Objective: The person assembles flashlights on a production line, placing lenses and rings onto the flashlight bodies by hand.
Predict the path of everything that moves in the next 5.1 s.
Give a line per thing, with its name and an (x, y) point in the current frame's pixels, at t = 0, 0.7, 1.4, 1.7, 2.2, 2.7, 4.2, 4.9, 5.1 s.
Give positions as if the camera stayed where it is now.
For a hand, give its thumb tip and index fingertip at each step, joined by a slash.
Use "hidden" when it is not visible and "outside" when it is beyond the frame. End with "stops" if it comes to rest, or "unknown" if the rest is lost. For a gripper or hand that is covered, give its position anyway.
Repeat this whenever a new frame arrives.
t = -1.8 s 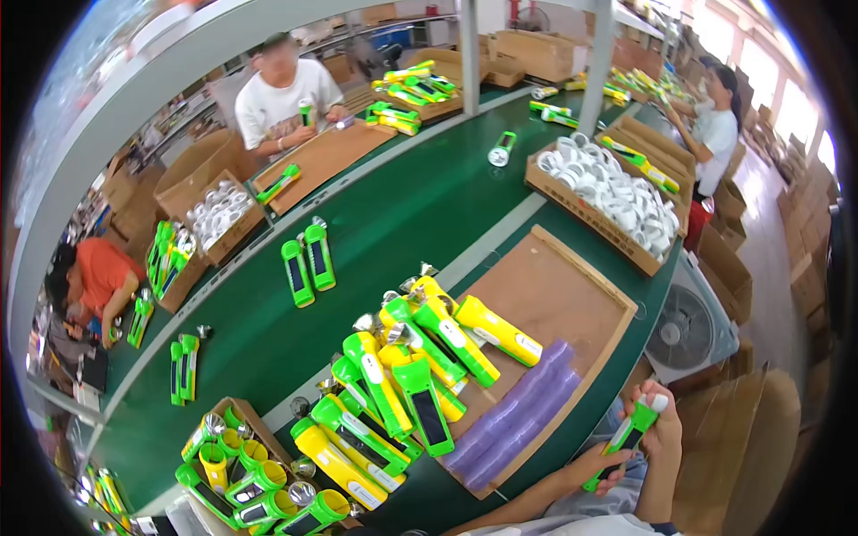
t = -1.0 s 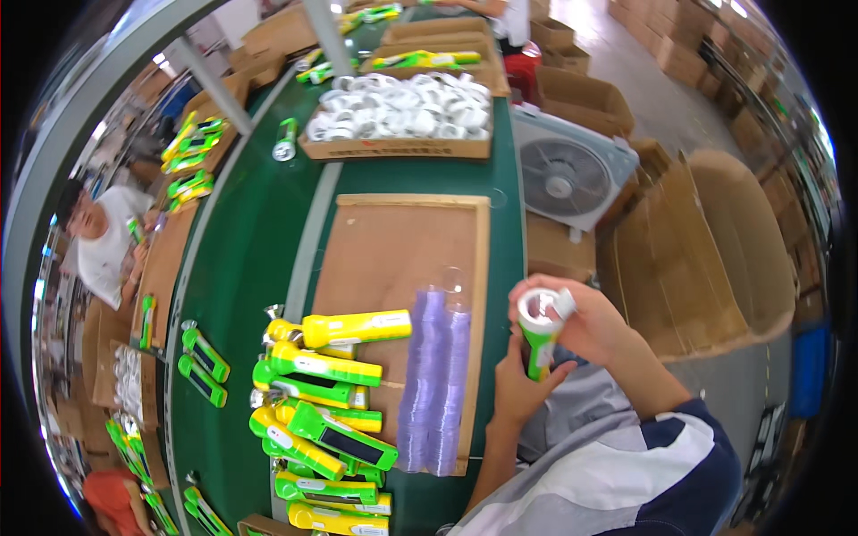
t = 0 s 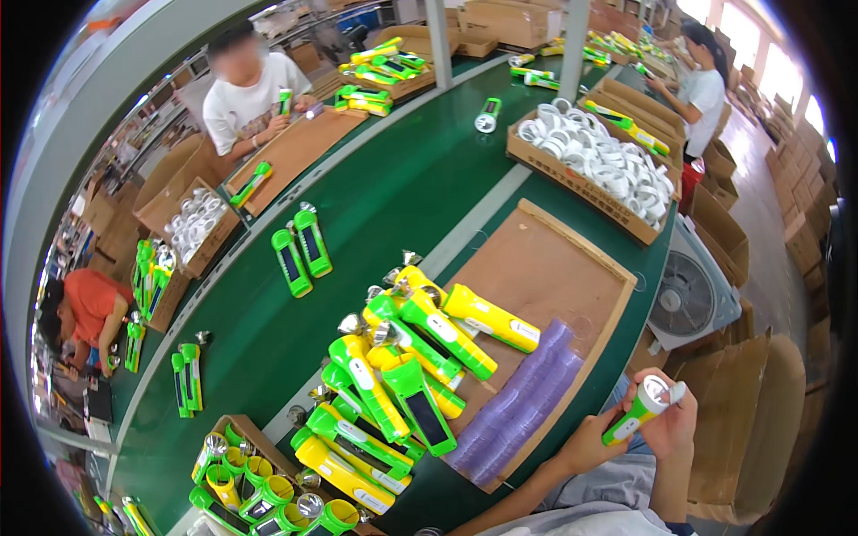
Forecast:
green and yellow flashlight: (635, 411) (630, 398) (627, 436) (632, 439) (634, 416) (621, 398) (622, 420) (631, 429) (637, 439)
left hand: (632, 438)/(629, 411) (627, 423)/(623, 400) (621, 464)/(630, 443) (626, 470)/(633, 456) (635, 442)/(638, 424) (608, 412)/(615, 396) (609, 432)/(612, 426) (617, 443)/(621, 441) (626, 449)/(624, 453)
right hand: (672, 392)/(645, 378) (659, 362)/(643, 355) (646, 431)/(636, 400) (692, 399)/(652, 404) (674, 371)/(654, 366) (664, 359)/(637, 354) (651, 382)/(629, 378) (644, 395)/(638, 386) (651, 401)/(643, 387)

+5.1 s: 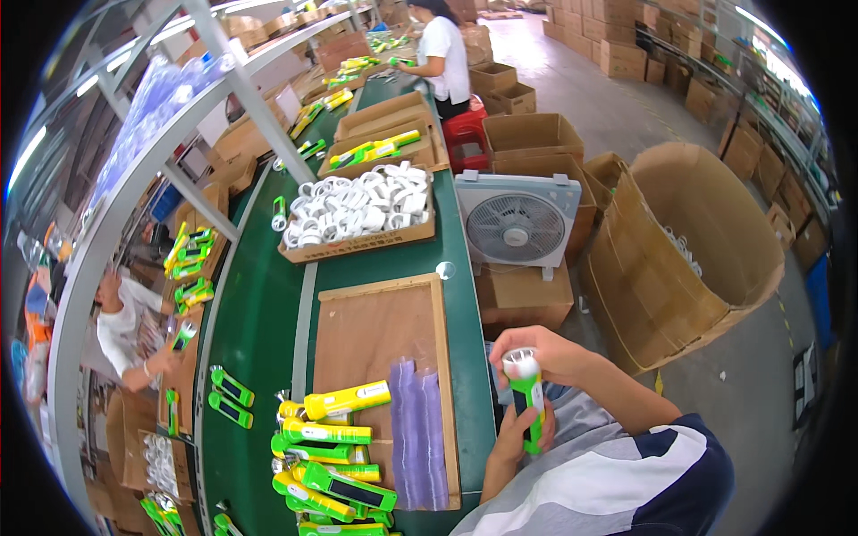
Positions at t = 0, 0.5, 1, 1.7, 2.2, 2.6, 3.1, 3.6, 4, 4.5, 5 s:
green and yellow flashlight: (527, 399) (539, 389) (525, 390) (426, 379) (219, 287) stops
green and yellow flashlight: (233, 387) (233, 387) (233, 387) (233, 387) (233, 387) (211, 393) (470, 369) (518, 391) (514, 405) (506, 406) (497, 422)
left hand: (533, 408)/(549, 404) (560, 390)/(560, 393) (541, 392)/(546, 393) (470, 388)/(496, 372) (467, 378)/(485, 354) (486, 373)/(501, 353) (456, 405)/(471, 357) (541, 389)/(536, 380) (521, 387)/(524, 378) (528, 392)/(518, 376) (510, 390)/(509, 379)
right hand: (507, 366)/(496, 359) (521, 363)/(511, 352) (503, 348)/(497, 348) (372, 353)/(376, 360) (244, 379)/(240, 377) (219, 388)/(216, 388) (543, 402)/(511, 378) (511, 341)/(501, 341) (513, 328)/(510, 316) (521, 372)/(508, 366) (517, 416)/(488, 385)

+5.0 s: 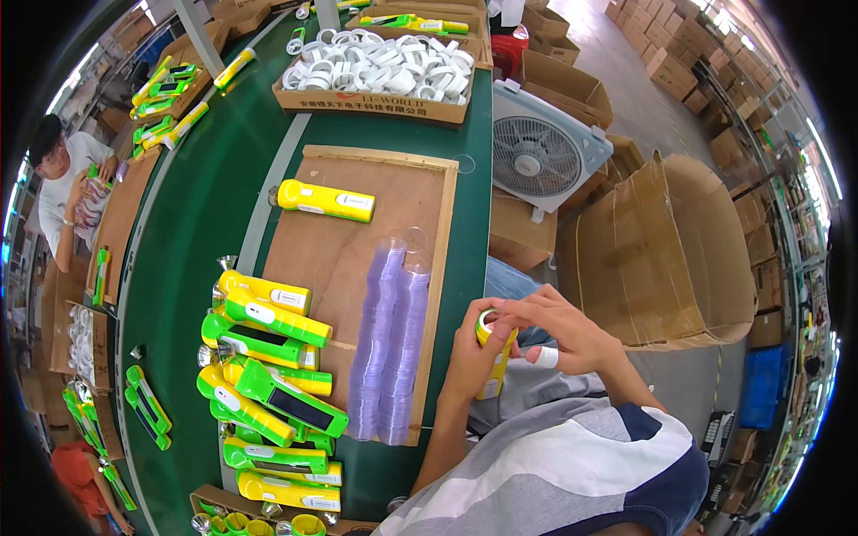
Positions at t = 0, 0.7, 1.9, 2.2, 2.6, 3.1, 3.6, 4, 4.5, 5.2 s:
green and yellow flashlight: (493, 352) (520, 338) (483, 351) (493, 355) (493, 350) (495, 358) (485, 361) (482, 354) (489, 361) (503, 320)
white plastic ring: hidden hidden hidden hidden (443, 80) (459, 263) (462, 301) (464, 295) (478, 314) (496, 265)
clear round lens: hidden (396, 242) (468, 316) (483, 308) (485, 302) (484, 310) (472, 316) hidden hidden hidden
left hand: (510, 319)/(507, 306) (543, 334)/(538, 325) (478, 308)/(479, 301) (467, 306)/(488, 299) (471, 298)/(493, 297) (462, 304)/(495, 303) (451, 309)/(489, 315) (451, 303)/(490, 310) (456, 305)/(502, 316) (529, 335)/(530, 314)
right hand: (528, 351)/(500, 305) (425, 257)/(402, 238) (471, 299)/(465, 295) (430, 98)/(435, 87) (447, 92)/(450, 86) (477, 265)/(456, 257) (486, 303)/(462, 302) (486, 291)/(471, 298) (480, 343)/(455, 310) (495, 280)/(478, 251)

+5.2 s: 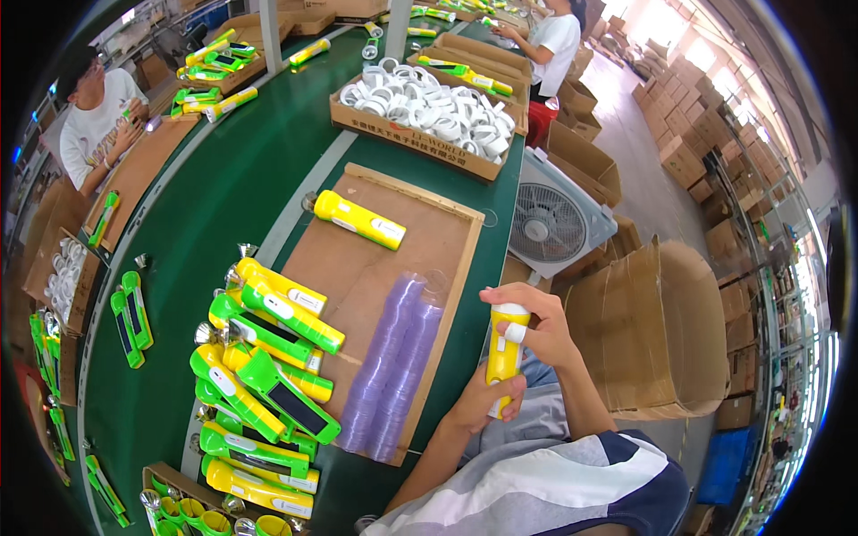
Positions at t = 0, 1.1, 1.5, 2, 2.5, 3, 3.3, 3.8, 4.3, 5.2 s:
green and yellow flashlight: (504, 362) (524, 372) (529, 367) (519, 362) (520, 359) (494, 334) (483, 346) (489, 350) (507, 365) (520, 386)
white plastic ring: (509, 312) (539, 323) (550, 327) (533, 316) (532, 318) (505, 299) (486, 334) (498, 333) (514, 321) (537, 353)
clear round lens: hidden hidden hidden hidden hidden (504, 298) (486, 332) (498, 333) (514, 318) (537, 351)
left hand: (525, 378)/(527, 362) (524, 395)/(548, 381) (545, 393)/(547, 376) (539, 385)/(551, 371) (546, 379)/(538, 364) (515, 362)/(495, 337) (500, 362)/(486, 344) (502, 361)/(487, 346) (529, 376)/(525, 377) (530, 413)/(533, 405)
right hand: (505, 325)/(496, 297) (513, 348)/(498, 372) (533, 296)/(496, 331) (532, 280)/(497, 307) (524, 282)/(505, 311) (521, 297)/(498, 283) (511, 329)/(477, 315) (513, 313)/(491, 315) (525, 312)/(495, 306) (541, 383)/(499, 336)

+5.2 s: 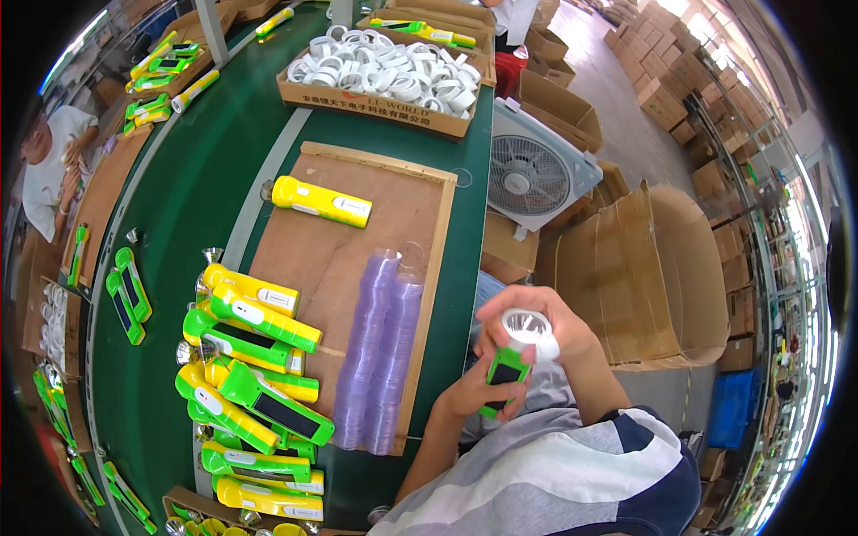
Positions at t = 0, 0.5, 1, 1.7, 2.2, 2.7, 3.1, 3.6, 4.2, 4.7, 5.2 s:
green and yellow flashlight: (511, 367) (514, 346) (524, 331) (244, 165) (209, 88) stops
green and yellow flashlight: (322, 202) (322, 202) (322, 202) (322, 202) (383, 194) (504, 350) (500, 342) (490, 352) (497, 345) (504, 353) (498, 354)
white plastic ring: (527, 327) (527, 308) (536, 292) (241, 183) (190, 102) stops
clear round lens: (527, 323) (523, 305) (525, 298) (208, 210) hidden hidden hidden hidden hidden hidden hidden
left hand: (527, 388)/(529, 377) (532, 361)/(526, 360) (536, 354)/(538, 348) (505, 313)/(523, 302) (480, 307)/(489, 285) (514, 341)/(503, 314) (513, 339)/(497, 311) (510, 344)/(497, 314) (519, 346)/(507, 318) (524, 355)/(509, 326) (505, 351)/(485, 326)
right hand: (534, 363)/(482, 313) (520, 318)/(502, 286) (513, 320)/(503, 286) (238, 167)/(215, 161) (411, 228)/(398, 167) (521, 272)/(496, 269) (521, 310)/(509, 297) (515, 370)/(501, 343) (531, 372)/(509, 351) (555, 367)/(519, 353) (535, 358)/(502, 345)

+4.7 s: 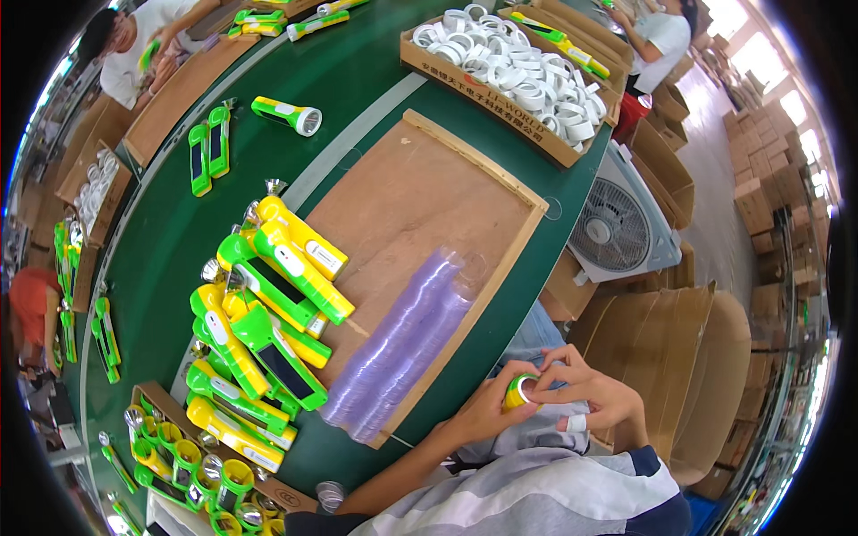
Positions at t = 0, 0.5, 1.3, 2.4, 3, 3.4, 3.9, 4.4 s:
green and yellow flashlight: (519, 393) (516, 391) (535, 364) (543, 347) (520, 345) (539, 319) (533, 301) (517, 298)
white plastic ring: hidden hidden hidden hidden hidden (549, 94) (516, 228) (508, 240)
clear round lens: hidden hidden (441, 267) (541, 331) (515, 304) (526, 295) hidden hidden
left hand: (536, 401)/(535, 368) (521, 392)/(513, 357) (544, 367)/(542, 343) (555, 347)/(542, 317) (519, 309)/(525, 296) (532, 310)/(534, 271) (521, 268)/(525, 249) (480, 238)/(505, 243)
right hand: (559, 428)/(533, 401) (545, 410)/(522, 387) (460, 271)/(440, 251) (549, 323)/(537, 309) (533, 99)/(525, 88) (551, 94)/(556, 88) (520, 242)/(513, 199) (508, 281)/(476, 237)

